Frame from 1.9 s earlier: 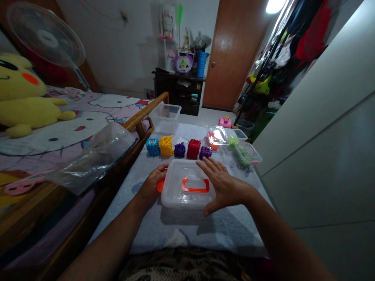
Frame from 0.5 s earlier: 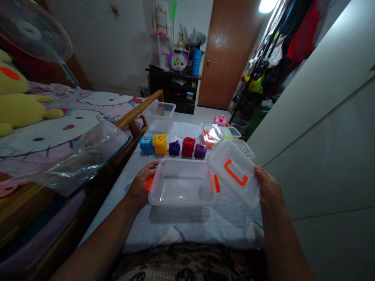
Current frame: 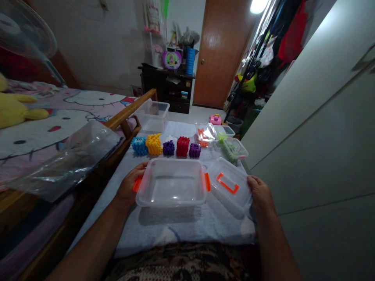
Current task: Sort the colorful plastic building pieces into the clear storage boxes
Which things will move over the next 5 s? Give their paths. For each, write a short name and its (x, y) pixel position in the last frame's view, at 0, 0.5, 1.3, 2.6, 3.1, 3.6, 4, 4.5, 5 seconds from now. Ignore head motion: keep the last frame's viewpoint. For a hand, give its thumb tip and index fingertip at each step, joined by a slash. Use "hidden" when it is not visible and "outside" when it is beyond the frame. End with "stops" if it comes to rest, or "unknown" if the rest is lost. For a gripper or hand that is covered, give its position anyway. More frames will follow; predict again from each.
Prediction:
clear lid with orange handle: (229, 185) (225, 180) (209, 175) stops
purple building pieces: (195, 148) (195, 148) (195, 148) (193, 147) (199, 142) (180, 186) (183, 192) (187, 195) (187, 196)
left hand: (151, 172)/(153, 164) (150, 173)/(152, 165) (156, 159)/(160, 155) (153, 161)/(157, 156) stops
right hand: (247, 177)/(247, 178) (239, 171)/(239, 170) (199, 155)/(197, 144) (195, 155)/(192, 144) (198, 151)/(195, 136) (185, 195)/(179, 185) (187, 200)/(180, 188) (185, 198)/(185, 195) (200, 152)/(197, 149)

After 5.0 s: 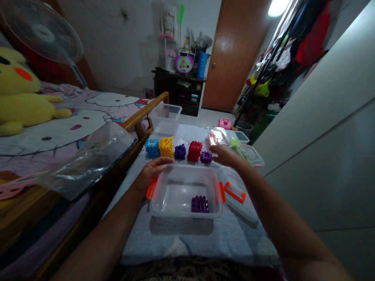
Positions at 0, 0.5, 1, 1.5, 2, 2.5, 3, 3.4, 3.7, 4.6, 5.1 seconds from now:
purple building pieces: (206, 158) (205, 157) (209, 158) (187, 183) (180, 189) (181, 191) (182, 192) hidden hidden (194, 186) (194, 187)
right hand: (213, 158)/(210, 155) (205, 162)/(203, 155) (210, 165)/(209, 158) (191, 193)/(183, 179) (177, 189)/(177, 186) (177, 190)/(177, 189) (179, 194)/(174, 194) (183, 191)/(183, 194) (184, 194)/(184, 196) (191, 201)/(184, 206) (196, 152)/(196, 139)

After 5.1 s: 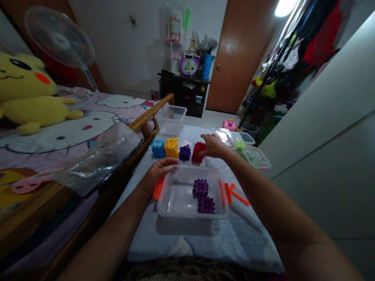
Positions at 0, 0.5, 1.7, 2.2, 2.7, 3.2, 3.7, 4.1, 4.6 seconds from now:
red building pieces: (200, 147) (199, 147) (180, 204) (184, 205) (187, 205) stops
right hand: (201, 153)/(201, 140) (201, 154)/(198, 141) (179, 206)/(176, 201) (179, 203)/(170, 204) (183, 198)/(178, 198) (184, 195)/(178, 202) (188, 169)/(183, 173) (199, 159)/(199, 146) (199, 158)/(200, 150)

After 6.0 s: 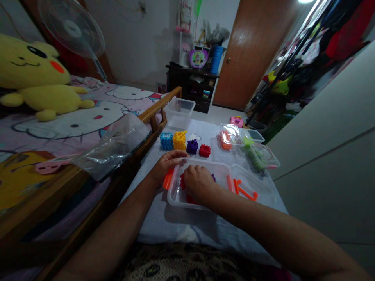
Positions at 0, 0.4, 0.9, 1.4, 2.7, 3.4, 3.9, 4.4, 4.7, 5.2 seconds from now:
red building pieces: (204, 151) (204, 151) (204, 151) (204, 151) (203, 151) (204, 150) (211, 139) (183, 186) (182, 190) (185, 187)
right hand: (188, 179)/(188, 177) (191, 179)/(191, 177) (193, 180)/(192, 179) (201, 181)/(199, 186) (204, 156)/(206, 148) (203, 158)/(205, 149) (210, 150)/(211, 141) (184, 200)/(187, 186) (182, 202)/(184, 187) (188, 198)/(189, 182)

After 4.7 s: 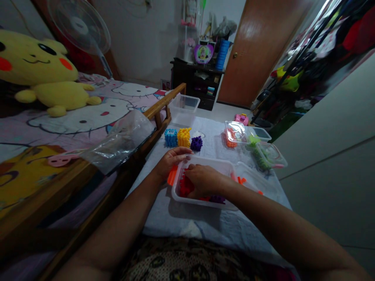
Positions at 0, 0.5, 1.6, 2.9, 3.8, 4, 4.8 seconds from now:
clear lid with orange handle: (253, 184) (253, 184) (253, 184) (253, 184) (255, 188) (255, 188) (230, 179)
right hand: (186, 197)/(188, 183) (192, 194)/(193, 179) (194, 192)/(196, 179) (233, 171)/(232, 161) (244, 198)/(246, 190) (245, 199)/(246, 191) (233, 204)/(230, 188)

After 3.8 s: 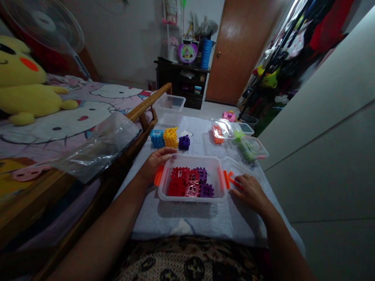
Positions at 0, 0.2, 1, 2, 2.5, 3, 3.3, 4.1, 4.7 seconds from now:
clear storage box with orange latches: (192, 180) (191, 180) (194, 180) (194, 182) (194, 184) (193, 184) (194, 183) (195, 185) (214, 136)
clear lid with orange handle: (240, 180) (240, 180) (213, 173) (196, 177) (195, 177) (195, 178) (195, 177) (196, 178) (216, 125)
left hand: (172, 156)/(174, 152) (173, 157)/(174, 152) (171, 152)/(174, 152) (171, 156)/(172, 155) (171, 170)/(169, 164) (170, 172)/(167, 160) (170, 173)/(172, 164) (167, 181)/(166, 170) (185, 115)/(188, 111)
right hand: (232, 190)/(233, 183) (233, 192)/(233, 184) (217, 197)/(214, 183) (214, 183)/(215, 168) (223, 184)/(224, 167) (220, 183)/(222, 165) (217, 184)/(220, 167) (222, 176)/(218, 178) (243, 137)/(238, 137)

